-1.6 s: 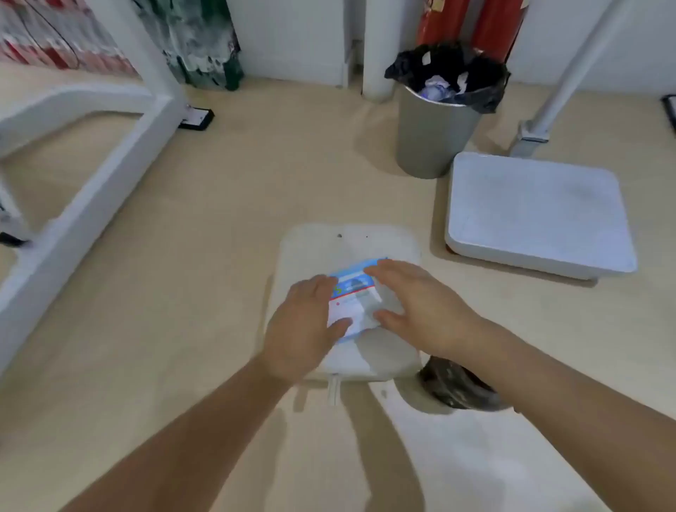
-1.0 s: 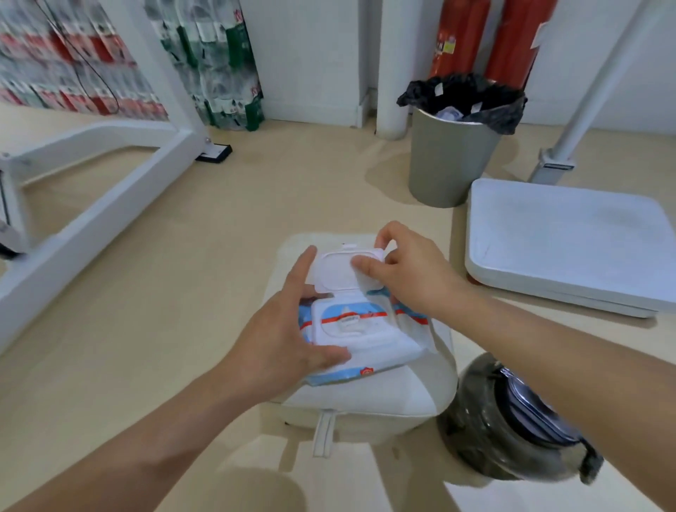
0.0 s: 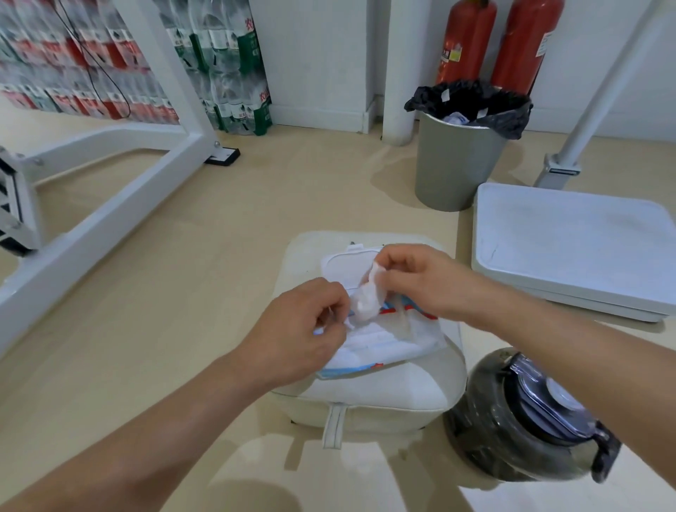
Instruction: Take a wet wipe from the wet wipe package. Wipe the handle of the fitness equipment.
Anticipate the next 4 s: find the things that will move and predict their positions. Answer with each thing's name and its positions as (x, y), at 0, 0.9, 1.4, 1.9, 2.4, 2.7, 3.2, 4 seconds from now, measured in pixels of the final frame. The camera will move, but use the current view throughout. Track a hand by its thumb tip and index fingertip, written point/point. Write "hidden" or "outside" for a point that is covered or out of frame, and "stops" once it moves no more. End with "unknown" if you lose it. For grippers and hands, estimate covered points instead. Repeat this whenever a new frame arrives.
blue and white wet wipe package: (378, 337) (374, 332) (371, 326) (374, 321) stops
white wet wipe: (367, 296) (384, 263) (430, 217) (432, 213) hidden hidden hidden hidden
left hand: (334, 326)/(341, 319) (370, 262)/(367, 260) (359, 269)/(350, 225) (373, 202)/(394, 213) unknown
right hand: (375, 284)/(376, 290) (395, 253)/(390, 255) (453, 186)/(452, 197) (429, 177)/(435, 182) unknown

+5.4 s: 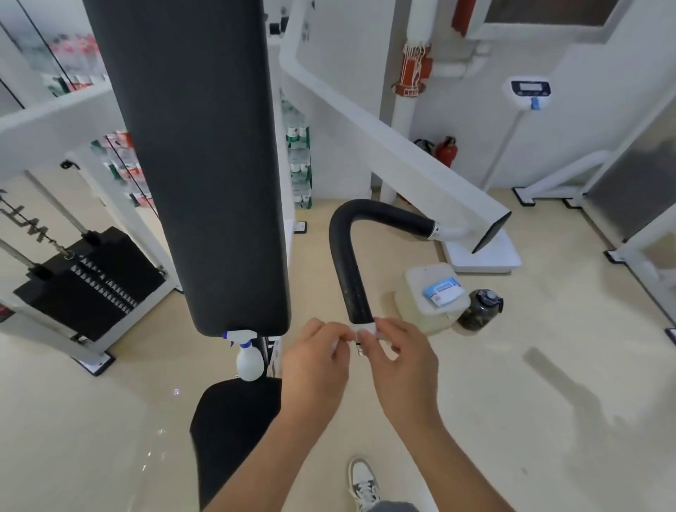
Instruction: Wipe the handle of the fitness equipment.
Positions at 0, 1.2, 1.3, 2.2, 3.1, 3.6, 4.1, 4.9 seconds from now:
white wet wipe: (362, 331) hidden hidden (335, 300) (341, 289) (338, 293) (353, 277) (341, 266)
left hand: (337, 340)/(354, 340) (344, 336)/(360, 325) (343, 343)/(352, 331) (362, 344)/(364, 333) (352, 316)/(352, 299) (339, 297)/(342, 281) (344, 271)/(346, 264) (348, 284)/(343, 263)
right hand: (362, 334)/(367, 323) (361, 333)/(346, 314) (357, 332)/(347, 317) (349, 293)/(347, 298) (353, 283)/(353, 284) (343, 293)/(339, 290) (354, 276)/(350, 258) (350, 258)/(343, 259)

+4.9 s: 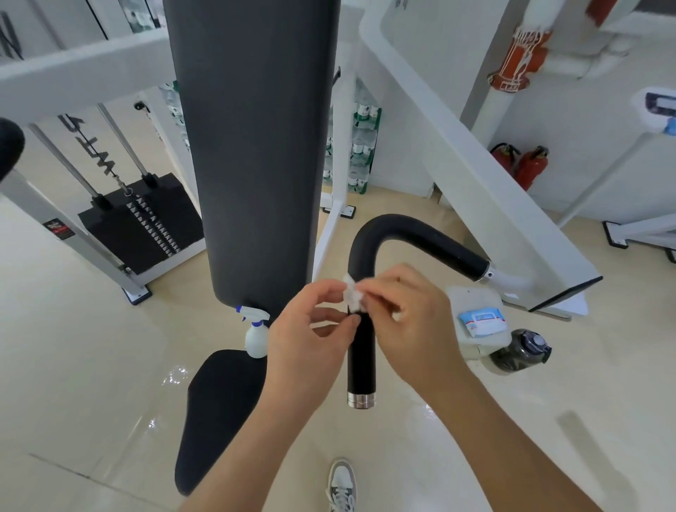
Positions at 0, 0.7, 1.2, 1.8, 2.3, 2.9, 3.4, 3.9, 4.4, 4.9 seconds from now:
white wet wipe: (353, 295) (354, 272) (352, 237) (402, 209) (435, 223) (468, 262) (470, 244) (497, 286) (493, 265) (488, 272)
left hand: (356, 318)/(356, 294) (360, 310)/(357, 255) (369, 288)/(364, 240) (376, 276)/(371, 226) (375, 273)/(387, 220) (416, 244)/(424, 224) (441, 261)/(450, 248) (499, 281)/(501, 274) (491, 260)/(472, 272) (484, 271)/(476, 272)
right hand: (366, 288)/(359, 285) (357, 263)/(351, 255) (364, 233)/(361, 240) (413, 218)/(404, 224) (445, 234)/(438, 224) (454, 267)/(468, 242) (464, 273)/(476, 257) (491, 288)/(494, 273) (486, 273)/(490, 266) (487, 281)/(491, 270)

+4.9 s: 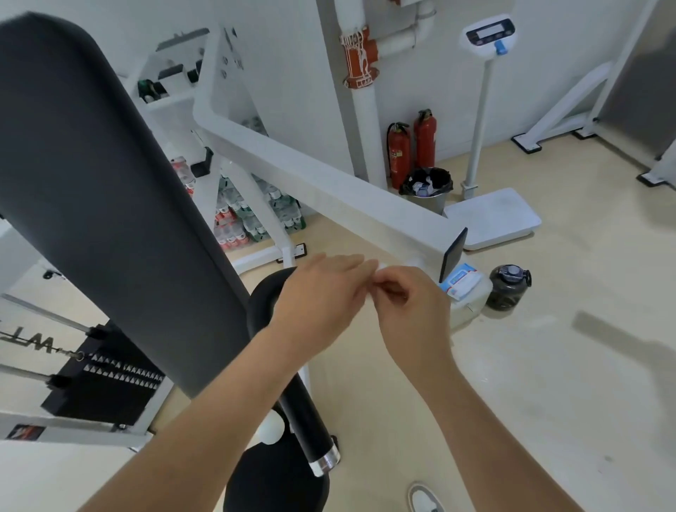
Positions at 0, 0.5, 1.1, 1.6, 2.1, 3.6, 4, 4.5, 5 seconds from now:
white wet wipe: (372, 278) (373, 285) (374, 314) (367, 292) (356, 295) (284, 312) (290, 337) (310, 378) (305, 400)
left hand: (367, 281)/(368, 280) (353, 295)/(364, 286) (366, 310)/(381, 305) (264, 368)/(304, 344) (270, 348)/(275, 295) (285, 367)/(266, 322) (289, 382)/(253, 328) (288, 399)/(255, 343) (291, 419)/(261, 364)
right hand: (378, 285)/(370, 277) (384, 290)/(376, 269) (367, 323)/(358, 308) (360, 295)/(360, 290) (344, 297)/(351, 289) (283, 320)/(273, 311) (300, 351)/(283, 349) (311, 386)/(286, 389) (312, 430)/(290, 439)

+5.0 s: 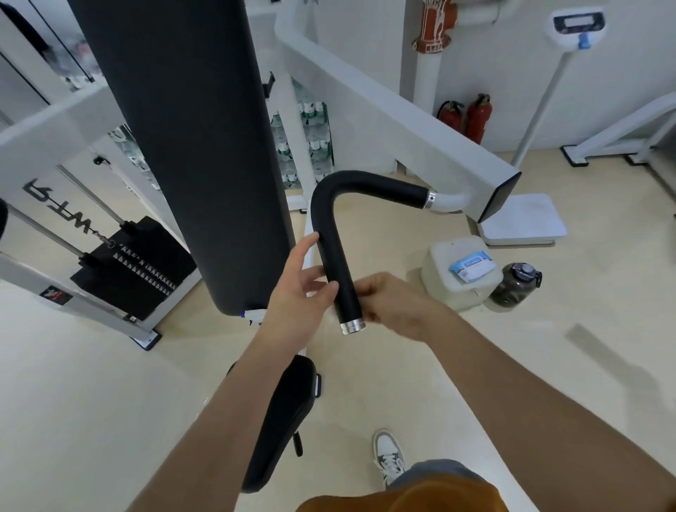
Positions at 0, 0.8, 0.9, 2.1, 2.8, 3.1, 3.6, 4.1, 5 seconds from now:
white wet wipe: (350, 274) (348, 289) (328, 300) outside outside outside outside outside outside
left hand: (335, 285)/(323, 233) (341, 295)/(342, 290) (313, 303)/(323, 297) outside outside outside outside outside outside
right hand: (345, 305)/(327, 305) (365, 278)/(346, 277) (341, 276)/(326, 288) outside outside outside outside outside outside

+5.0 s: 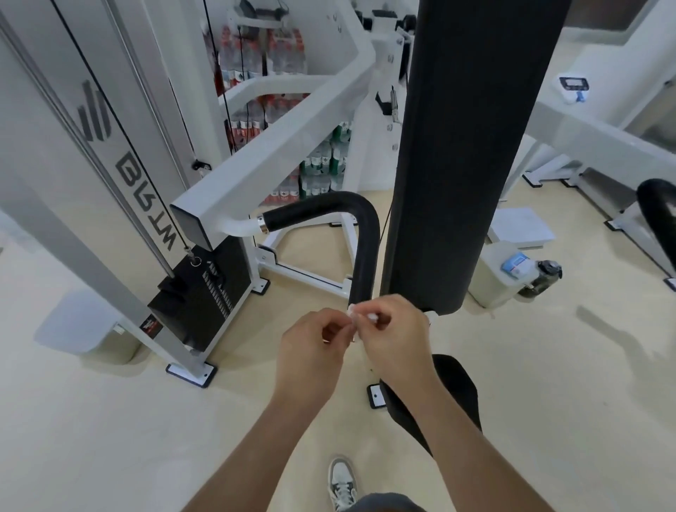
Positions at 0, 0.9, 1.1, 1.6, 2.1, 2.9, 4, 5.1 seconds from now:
white wet wipe: (359, 314) (362, 292) (360, 260) (361, 276) (376, 247) (358, 229) (354, 205) (311, 212)
left hand: (353, 325)/(359, 329) (364, 309)/(356, 282) (364, 311)/(363, 284) (367, 287)/(371, 261) (366, 287)/(367, 262) (367, 270)/(369, 259) (373, 252)/(374, 232) (368, 259)/(366, 238)
right hand: (353, 316)/(346, 319) (354, 289)/(346, 288) (364, 257)/(358, 258) (362, 265)/(364, 265) (378, 241)/(374, 231) (362, 225)/(359, 222) (365, 199)/(367, 212) (312, 208)/(305, 210)

